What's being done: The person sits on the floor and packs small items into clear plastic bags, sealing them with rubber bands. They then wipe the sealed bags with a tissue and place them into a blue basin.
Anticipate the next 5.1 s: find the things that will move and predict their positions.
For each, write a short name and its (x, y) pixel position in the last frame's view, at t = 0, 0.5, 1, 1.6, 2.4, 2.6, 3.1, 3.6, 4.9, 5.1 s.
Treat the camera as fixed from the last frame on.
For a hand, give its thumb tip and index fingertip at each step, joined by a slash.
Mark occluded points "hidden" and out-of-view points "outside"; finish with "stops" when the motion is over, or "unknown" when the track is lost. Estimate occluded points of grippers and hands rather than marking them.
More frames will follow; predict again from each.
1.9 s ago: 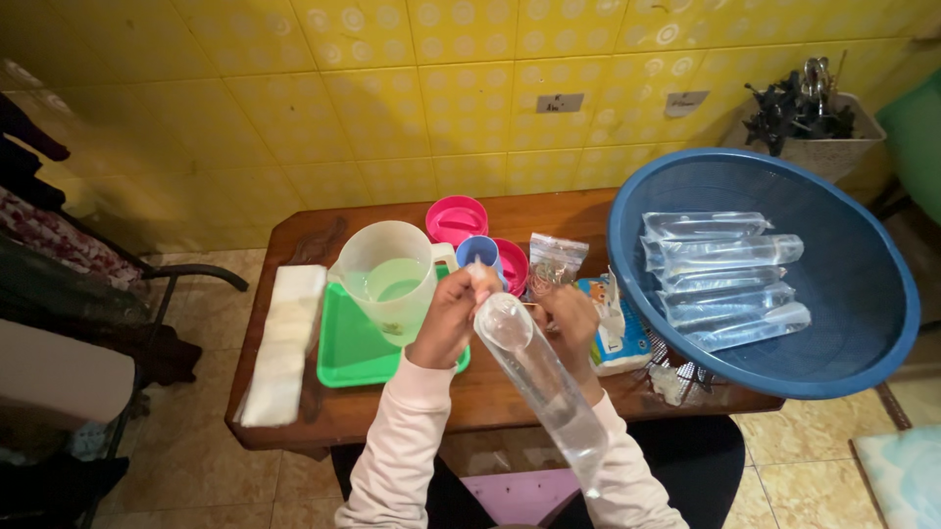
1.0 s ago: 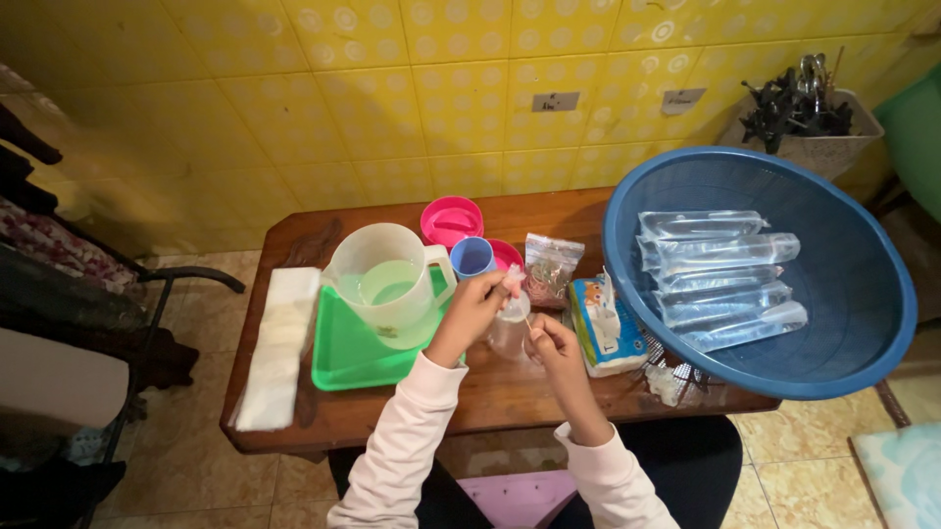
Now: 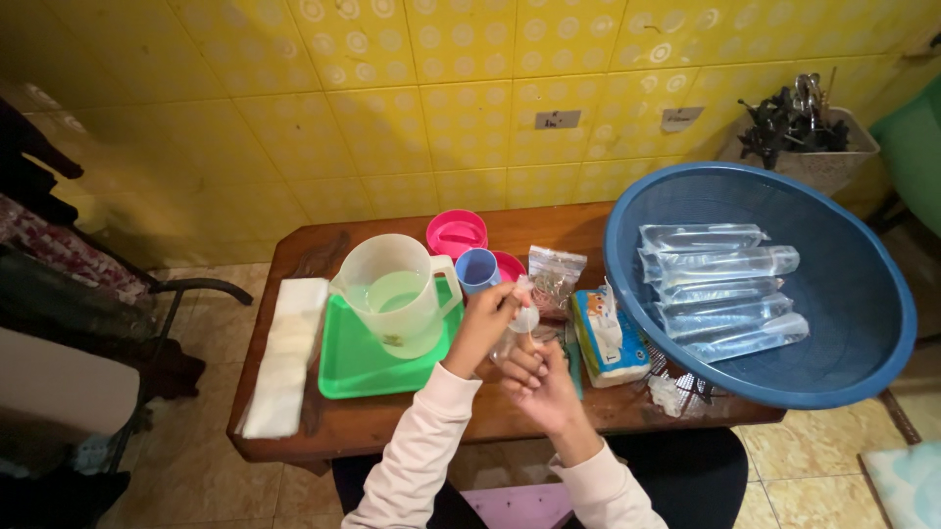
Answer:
clear water-filled plastic bag: (515, 329) (593, 371) (552, 369) (527, 323) (514, 342) (534, 328) (595, 384) (601, 395) (520, 346) (510, 364)
left hand: (520, 292)/(525, 303) (545, 320)/(545, 340) (516, 298)/(519, 310) (533, 282)/(531, 295) (518, 293)/(516, 305) (527, 309)/(534, 312) (552, 349)/(564, 344) (540, 314)/(541, 325) (520, 295)/(522, 310) (516, 309)/(519, 324)
right hand: (537, 344)/(543, 359) (530, 341)/(530, 332) (512, 313)/(525, 311) (540, 333)/(539, 349) (532, 342)/(534, 352) (530, 347)/(531, 361) (550, 347)/(544, 336) (535, 322)/(547, 318) (547, 330)/(549, 344) (543, 332)/(546, 349)

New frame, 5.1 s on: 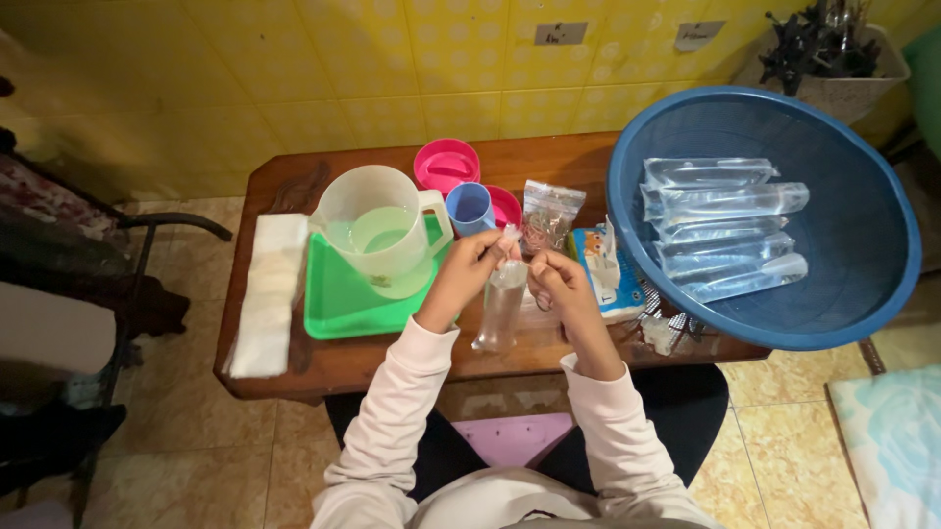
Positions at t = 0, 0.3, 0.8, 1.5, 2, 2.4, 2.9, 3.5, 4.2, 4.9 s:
clear water-filled plastic bag: (503, 298) (506, 294) (509, 289) (510, 276) (517, 267) (511, 271) (506, 274) (508, 281) (561, 300) (610, 318)
left hand: (510, 240)/(512, 257) (509, 249)/(515, 258) (512, 245)/(512, 261) (508, 255)/(515, 247) (514, 245)/(510, 231) (503, 244)/(503, 237) (500, 248)/(501, 244) (509, 249)/(511, 261) (564, 212)/(571, 218) (590, 206)/(592, 221)
right hand: (537, 265)/(540, 282) (535, 249)/(533, 265) (526, 241)/(524, 251) (506, 265)/(506, 284) (515, 284)/(527, 266) (507, 279)/(519, 263) (507, 275)/(514, 267) (549, 280)/(553, 283) (582, 224)/(575, 232) (610, 246)/(575, 238)

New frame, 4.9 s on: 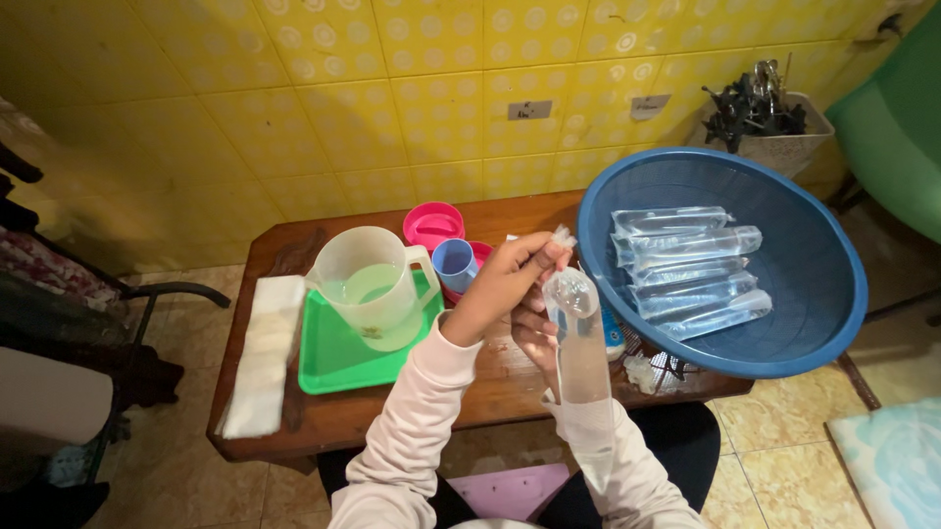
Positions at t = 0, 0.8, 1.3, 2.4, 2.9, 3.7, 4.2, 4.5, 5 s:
clear water-filled plastic bag: (582, 353) (535, 278) (525, 334) (512, 330) (513, 343) (599, 339) (588, 320) (531, 285) (515, 329)
thin rubber band: hidden hidden (542, 289) hidden (556, 300) hidden hidden (549, 298) (517, 291)
left hand: (557, 253)/(560, 267) (527, 255)/(531, 256) (524, 275)/(520, 284) (510, 292)/(513, 293) (524, 310)/(531, 303) (541, 251)/(545, 249) (552, 261)/(550, 270) (534, 263)/(534, 275) (502, 282)/(510, 291)
right hand: (578, 288)/(547, 283) (541, 291)/(544, 303) (555, 284)/(562, 305) (531, 293)/(525, 301) (570, 293)/(565, 306) (564, 252)/(547, 261) (546, 300)/(547, 320) (561, 308)/(566, 323) (529, 307)/(530, 305)

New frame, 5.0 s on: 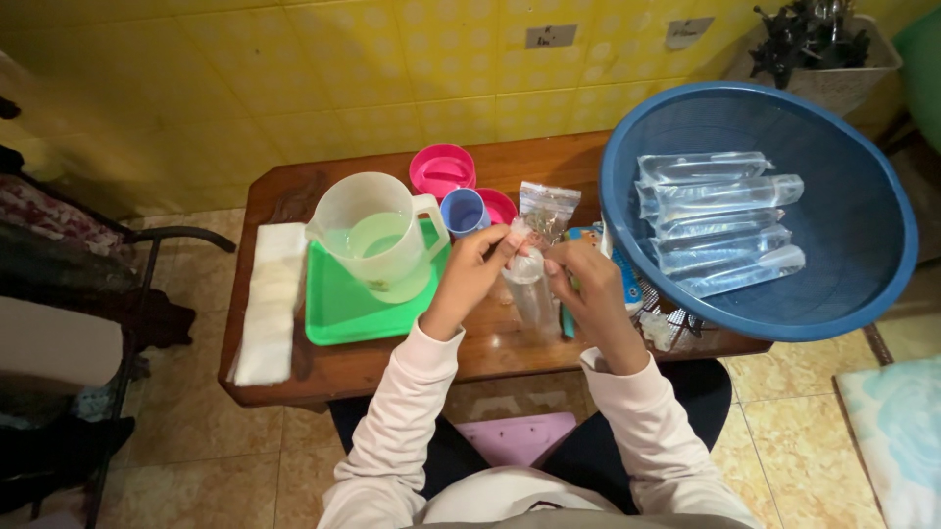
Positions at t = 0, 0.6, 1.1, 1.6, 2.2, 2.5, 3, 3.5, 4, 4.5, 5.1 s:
clear water-filled plastic bag: (529, 287) (508, 294) (505, 297) (501, 304) (505, 301) (502, 302) (503, 308) (502, 303) (505, 307) (502, 302) (513, 279)
thin rubber band: (534, 247) (513, 253) hidden hidden hidden hidden hidden hidden hidden hidden (516, 276)
left hand: (517, 237)/(525, 246) (507, 248)/(509, 257) (508, 254)/(514, 257) (509, 271)/(499, 269) (501, 258)/(495, 253) (499, 265)/(496, 256) (495, 279)/(493, 270) (502, 264)/(502, 253) (506, 269)/(507, 252) (506, 262)/(503, 250) (519, 226)/(512, 226)
right hand: (546, 264)/(548, 262) (528, 255)/(527, 252) (522, 256)/(525, 252) (509, 258)/(511, 253) (505, 258)/(502, 235) (507, 269)/(503, 251) (504, 283)/(504, 267) (508, 269)/(511, 260) (511, 266)/(516, 254) (512, 269)/(513, 259) (520, 320)/(527, 313)

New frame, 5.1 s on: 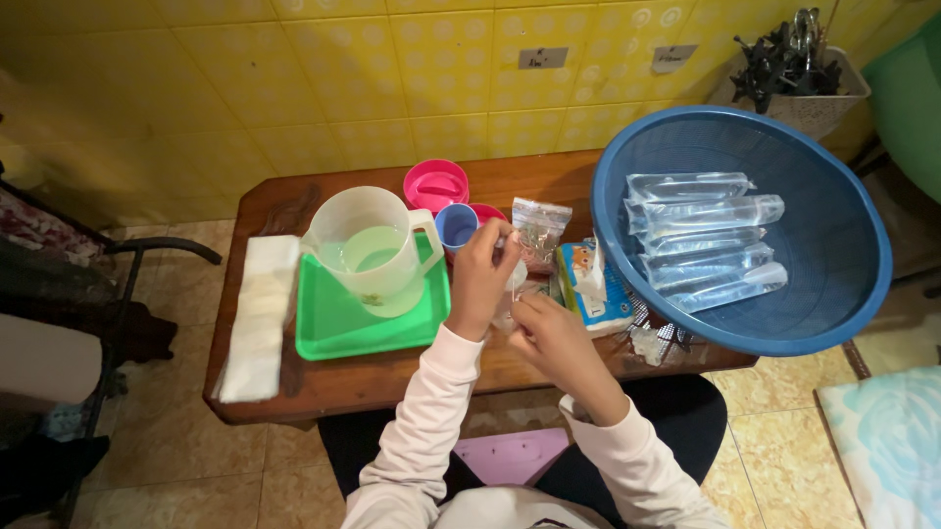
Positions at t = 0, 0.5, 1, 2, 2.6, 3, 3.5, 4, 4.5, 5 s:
thin rubber band: (513, 287) (528, 262) hidden hidden hidden hidden hidden hidden hidden hidden
left hand: (517, 238)/(510, 237) (520, 259)/(514, 255) (524, 271)/(519, 261) (515, 267)/(518, 260) (518, 270)/(515, 261) (518, 272)/(519, 262) (532, 272)/(533, 252) (524, 265)/(530, 248) (516, 269)/(524, 256) (516, 267)/(520, 260)
right hand: (517, 331)/(525, 324) (540, 286)/(544, 285) (529, 273)/(533, 268) (526, 274)/(529, 264) (527, 269)/(531, 261) (532, 266)/(532, 262) (536, 262)/(537, 258) (528, 261)/(528, 254) stops

